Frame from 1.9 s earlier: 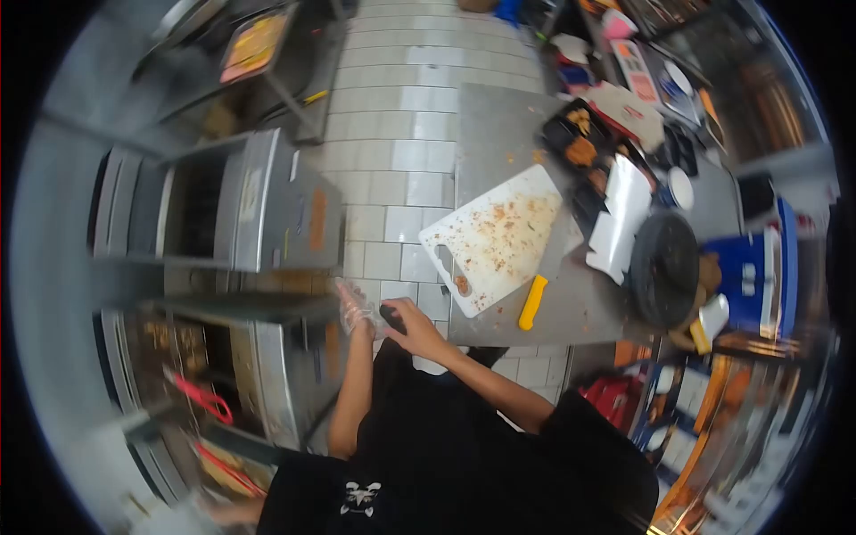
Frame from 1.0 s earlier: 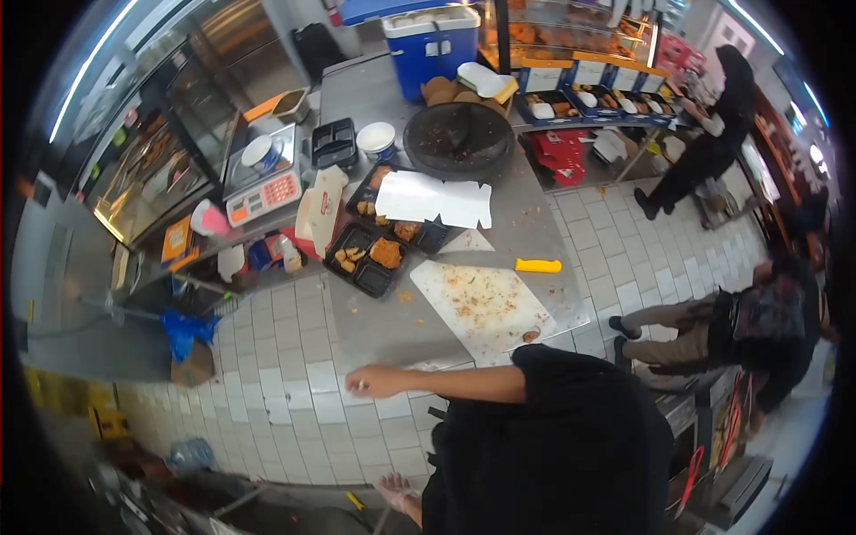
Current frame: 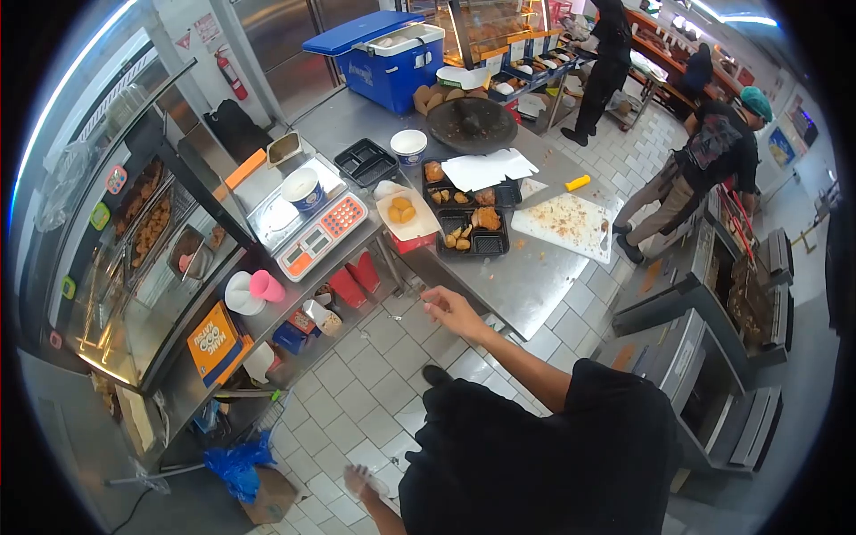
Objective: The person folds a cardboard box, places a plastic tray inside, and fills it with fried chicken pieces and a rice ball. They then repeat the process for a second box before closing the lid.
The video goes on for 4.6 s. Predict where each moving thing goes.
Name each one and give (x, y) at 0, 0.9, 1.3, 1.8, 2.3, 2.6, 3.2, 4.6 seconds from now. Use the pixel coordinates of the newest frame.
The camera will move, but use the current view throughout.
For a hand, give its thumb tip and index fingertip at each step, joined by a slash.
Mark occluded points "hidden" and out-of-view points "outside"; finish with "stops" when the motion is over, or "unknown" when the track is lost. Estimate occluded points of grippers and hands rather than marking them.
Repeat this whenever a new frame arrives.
orange and blue cardboard box: (214, 341) (214, 341) (214, 341) (214, 341) (214, 341) (214, 341) (209, 347) (205, 361)
left hand: (345, 466)/(352, 464) (305, 431)/(309, 433) unknown
right hand: (427, 308)/(423, 297) (362, 288)/(363, 287) (475, 200)/(478, 193) (413, 274)/(415, 280) (242, 376)/(224, 364) (223, 371)/(199, 356) (217, 370)/(198, 358) (209, 386)/(200, 384)

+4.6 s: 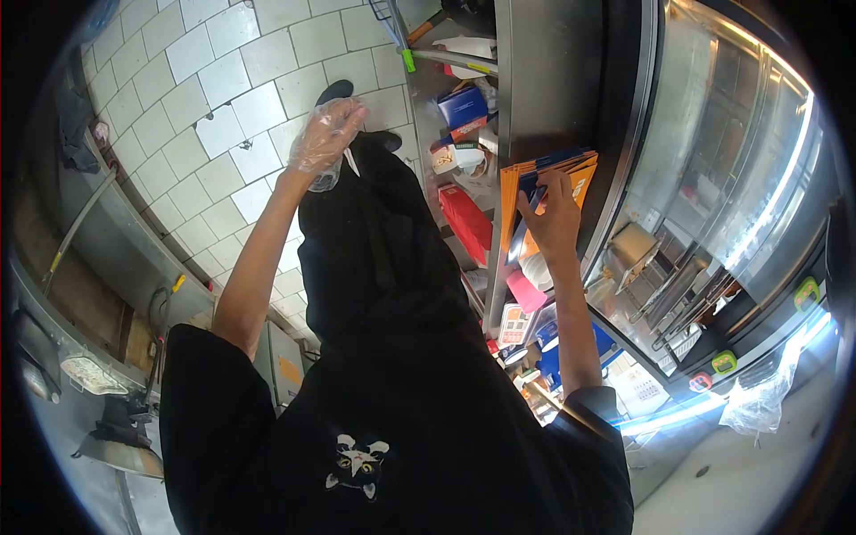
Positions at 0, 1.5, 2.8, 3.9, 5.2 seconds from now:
orange and blue cardboard box: (552, 201) (584, 348) (411, 403) (413, 403) (452, 408)
bunch of flat orange and blue boxes: hidden (596, 363) (406, 403) (403, 396) (403, 396)
left hand: (366, 111)/(361, 110) (452, 202)/(448, 194) (395, 413)/(393, 407) (397, 437)/(398, 435) (449, 408)/(448, 403)
right hand: (521, 196)/(540, 179) (569, 387)/(595, 396) (412, 403)/(424, 405) (418, 412)/(425, 407) (451, 426)/(450, 423)

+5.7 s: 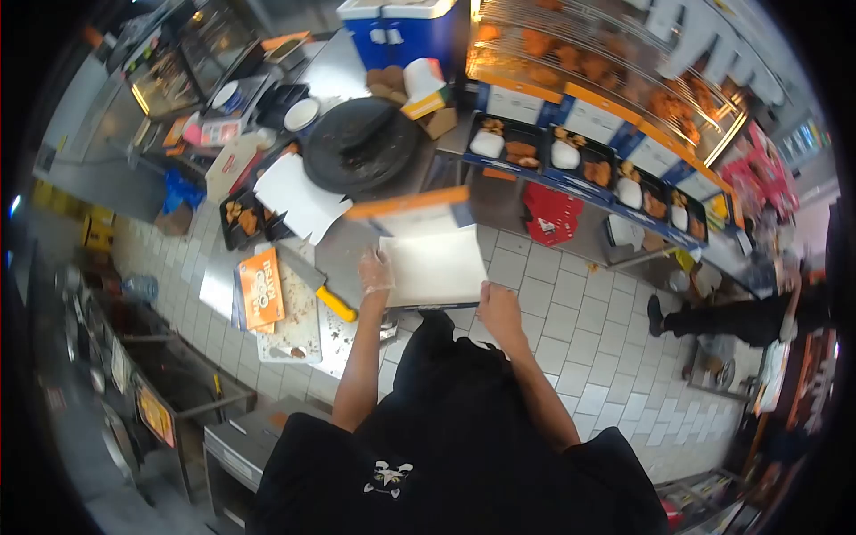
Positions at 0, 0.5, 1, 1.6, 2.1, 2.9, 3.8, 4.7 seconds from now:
orange and blue cardboard box: (428, 257) (300, 281) (280, 352) (278, 331) (299, 336) (294, 321) (329, 233) (342, 239)
white die-cut cardboard sheet: (300, 198) (300, 198) (288, 200) (370, 113) stops
black plastic tray with fried chicken: (290, 215) (290, 215) (290, 215) (290, 215) (293, 209) (334, 233) (351, 253) (356, 246)
small fried food pieces: hidden hidden hidden (291, 196) (305, 200) (308, 224) (338, 263) (341, 255)
left hand: (382, 253)/(372, 245) (278, 319)/(267, 305) (286, 395)/(273, 388) (286, 368)/(270, 360) (312, 374)/(297, 371) (294, 363)/(280, 349) (319, 270)/(314, 258) (339, 295)/(323, 280)
right hand: (484, 285)/(485, 298) (365, 214)/(368, 225) (310, 197)/(310, 197) (330, 196)/(340, 207) (303, 214)/(309, 223) (332, 203)/(335, 203) (324, 243)/(316, 242) (389, 212)/(384, 208)

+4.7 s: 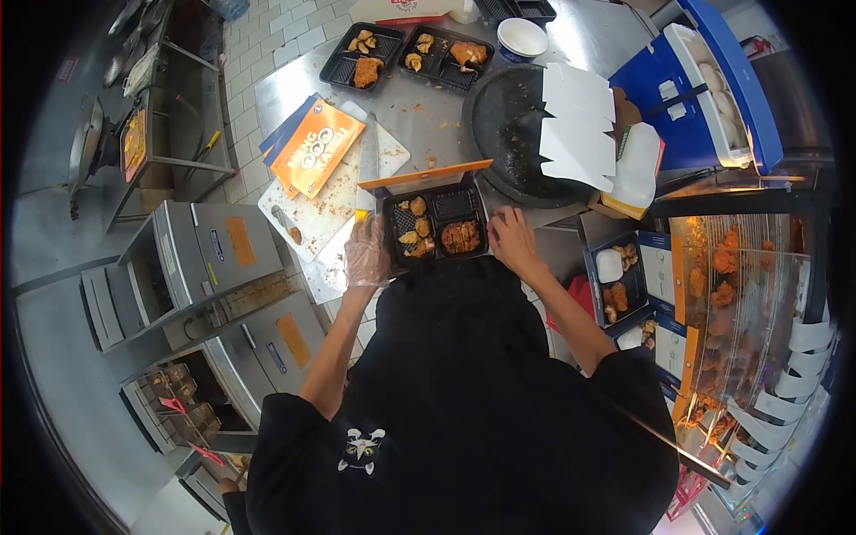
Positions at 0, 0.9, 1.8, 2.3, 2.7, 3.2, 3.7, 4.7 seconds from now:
small fried food pieces: (416, 229) (413, 225) (413, 231) (421, 221) (417, 215) (416, 211) (414, 202) (419, 197)
left hand: (379, 242)/(378, 215) (414, 266)/(379, 212) (405, 241)/(398, 228) (446, 254)/(440, 241) (425, 235)/(421, 217) (418, 228)/(410, 202) (416, 217)/(403, 199) (413, 212)/(396, 191)
right hand: (492, 233)/(492, 225) (487, 255)/(486, 215) (483, 250)/(490, 224) (481, 250)/(487, 229) (479, 250)/(485, 229) (477, 248)/(484, 227) (518, 246)/(518, 222) (699, 68)/(712, 60)

